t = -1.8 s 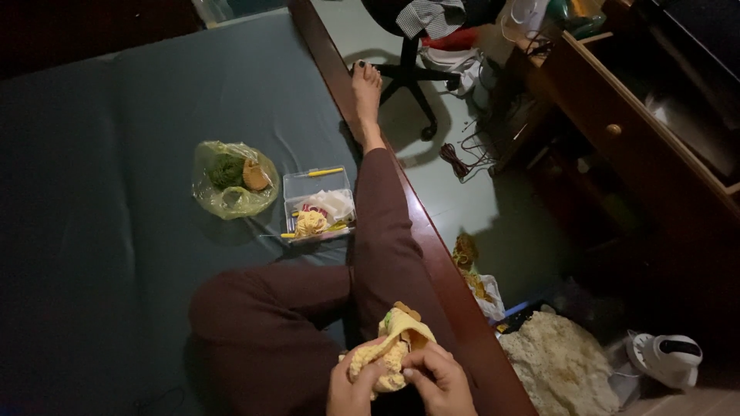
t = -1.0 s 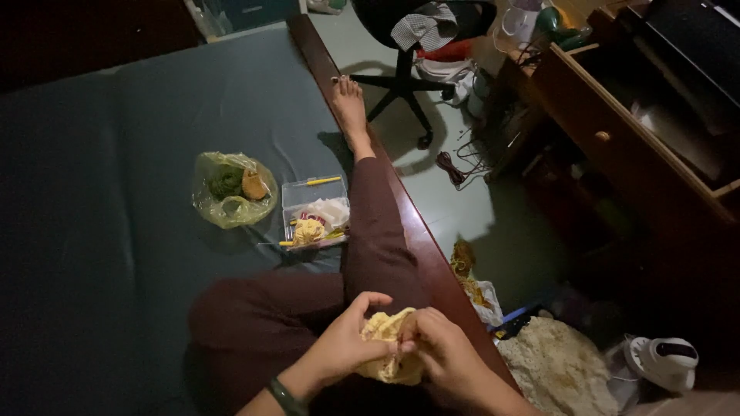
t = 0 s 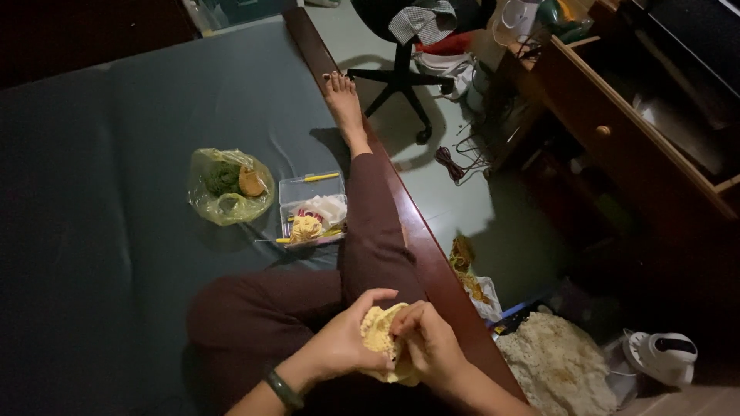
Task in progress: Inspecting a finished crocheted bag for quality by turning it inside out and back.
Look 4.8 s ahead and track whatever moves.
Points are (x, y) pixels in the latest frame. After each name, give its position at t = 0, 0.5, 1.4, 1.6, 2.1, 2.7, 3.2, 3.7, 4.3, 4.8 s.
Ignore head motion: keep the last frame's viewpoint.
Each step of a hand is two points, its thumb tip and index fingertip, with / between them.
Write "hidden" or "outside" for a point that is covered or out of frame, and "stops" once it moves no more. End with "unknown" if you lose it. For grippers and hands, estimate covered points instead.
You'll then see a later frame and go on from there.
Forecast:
yellow crocheted bag with flowers: (386, 341) (390, 342) (378, 331) (381, 323) (376, 316) (375, 316) (387, 332) (401, 357) (403, 320) (397, 350)
left hand: (390, 366)/(397, 298) (389, 357)/(398, 298) (380, 337)/(370, 332) (385, 336)/(372, 331) (381, 333)/(369, 329) (377, 331)/(365, 327) (374, 332)/(369, 309) (377, 358)/(385, 335) (368, 345)/(377, 308) (385, 331)/(391, 325)
right hand: (405, 324)/(406, 331) (403, 321)/(408, 316) (412, 333)/(410, 332) (411, 332)/(410, 325) (401, 333)/(404, 332) (404, 340)/(400, 333) (454, 324)/(449, 323) (417, 346)/(425, 337) (398, 367)/(402, 362) (426, 338)/(442, 315)

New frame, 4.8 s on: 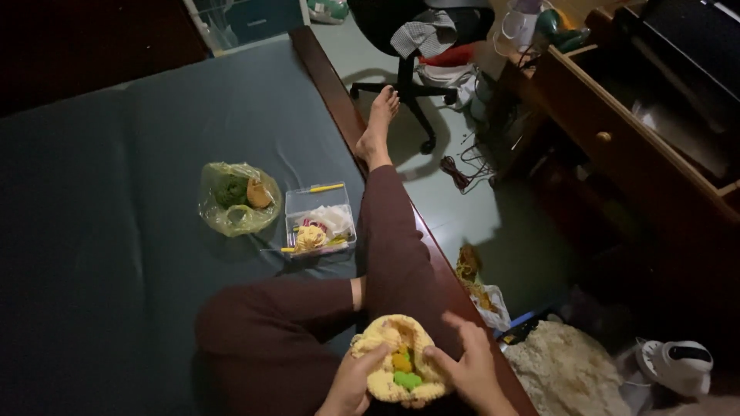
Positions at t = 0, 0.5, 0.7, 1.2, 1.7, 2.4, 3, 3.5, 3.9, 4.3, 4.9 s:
yellow crocheted bag with flowers: (400, 359) (396, 355) (397, 349) (407, 347) (411, 329) (403, 318) (404, 315) (402, 326) (403, 330) (403, 330) (401, 324)
left hand: (387, 340)/(393, 334) (366, 355)/(390, 336) (384, 366)/(399, 327) (387, 372)/(400, 344) (374, 300)/(368, 285) (427, 351)/(424, 335) (428, 349)/(425, 334) (421, 310)/(418, 316) (417, 321)/(417, 322) (415, 319)/(416, 318) (411, 337)/(412, 307)
right hand: (428, 348)/(445, 324) (434, 323)/(432, 333) (434, 319)/(431, 328) (439, 322)/(440, 327) (453, 328)/(460, 322) (432, 325)/(439, 317) (431, 318)/(439, 314) (442, 306)/(442, 303) (434, 309)/(432, 315) (433, 309)/(432, 315) (427, 306)/(433, 317)

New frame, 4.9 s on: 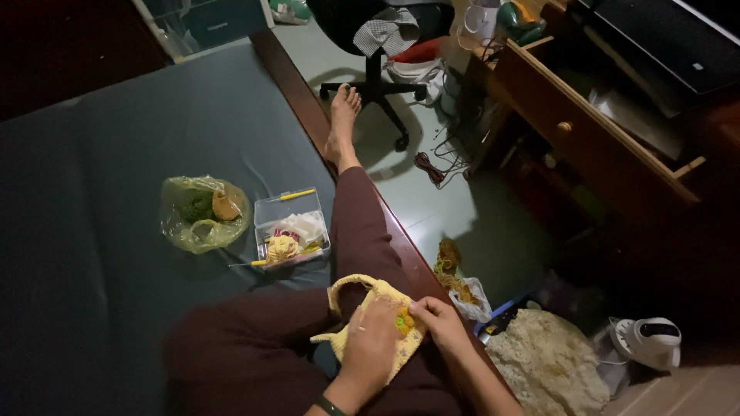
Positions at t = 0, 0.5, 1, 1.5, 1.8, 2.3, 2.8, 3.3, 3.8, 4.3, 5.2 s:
yellow crocheted bag with flowers: (385, 326) (393, 331) (398, 328) (393, 324) (393, 322) (387, 319) (386, 320) (395, 323) (400, 324) (398, 286) (180, 309)
left hand: (396, 339)/(394, 308) (382, 370)/(380, 370) (366, 316)/(367, 309) (358, 296)/(372, 297) (352, 298)/(357, 294) (396, 358)/(401, 337) (401, 362)/(401, 338) (398, 360)/(404, 339) (391, 301)/(393, 280) (313, 237)/(319, 231) (125, 155)/(117, 146)
right hand: (410, 305)/(416, 316) (417, 297)/(427, 316) (436, 310)/(437, 318) (394, 334)/(404, 313) (393, 335)/(402, 312) (403, 317)/(404, 309) (406, 321)/(406, 320) (423, 301)/(417, 293) (426, 285)/(424, 281) (398, 249)/(403, 248) (145, 155)/(187, 147)

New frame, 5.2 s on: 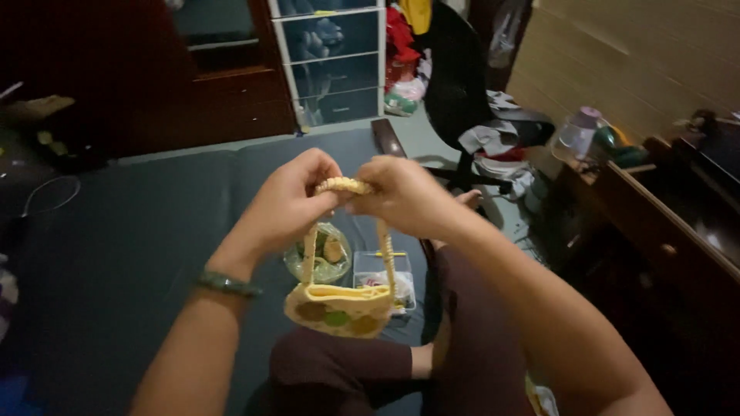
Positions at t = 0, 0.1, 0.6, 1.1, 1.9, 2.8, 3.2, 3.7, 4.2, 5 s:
yellow crocheted bag with flowers: (340, 311) (349, 304) (401, 275) (402, 322) (317, 403) outside outside outside (342, 415) (441, 228)
left hand: (338, 199)/(337, 193) (327, 213)/(322, 209) (379, 279)/(366, 268) (373, 279)/(383, 273) (294, 414)/(278, 409) outside outside (350, 412)/(322, 382) outside/(374, 387) outside
right hand: (346, 201)/(374, 201) (350, 191)/(374, 191) (403, 146)/(426, 151) (483, 186)/(502, 189) (383, 381)/(379, 374) (370, 414)/(383, 415) (369, 382)/(378, 374) (412, 378)/(417, 379) (432, 331)/(433, 335) (445, 139)/(446, 142)

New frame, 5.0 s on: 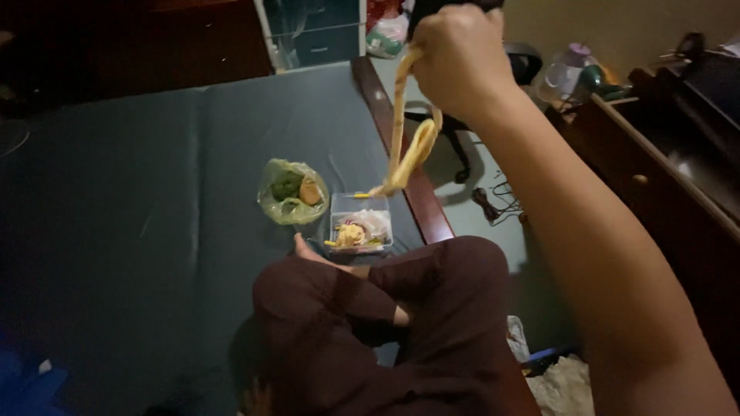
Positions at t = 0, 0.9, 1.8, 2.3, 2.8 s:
yellow crocheted bag with flowers: (412, 158) (348, 245) (429, 311) (460, 328) (461, 329)
left hand: (265, 368)/(247, 358) (299, 249)/(334, 216) (414, 299)/(412, 283) (477, 303)/(465, 264) (493, 332)/(494, 301)
right hand: (418, 56)/(419, 61) (356, 28)/(372, 53) (602, 290)/(589, 301) (599, 321)/(591, 326) (607, 309)/(595, 318)

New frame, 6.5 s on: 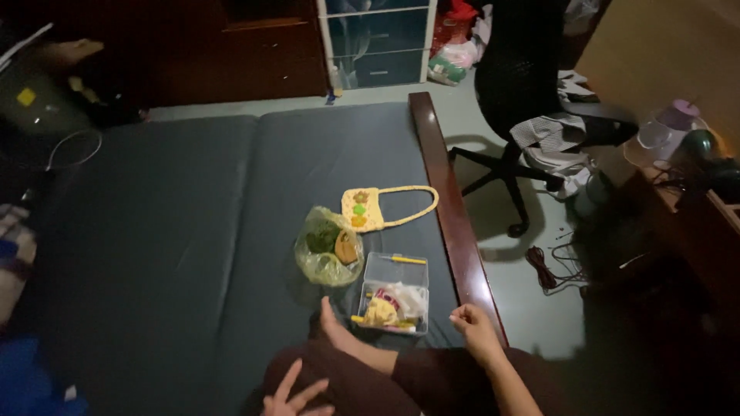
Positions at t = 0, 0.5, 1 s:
left hand: (267, 393)/(300, 367) (339, 284)/(341, 269) (342, 301)/(344, 297)
right hand: (451, 316)/(455, 321) (452, 290)/(459, 293) (450, 284)/(460, 290)

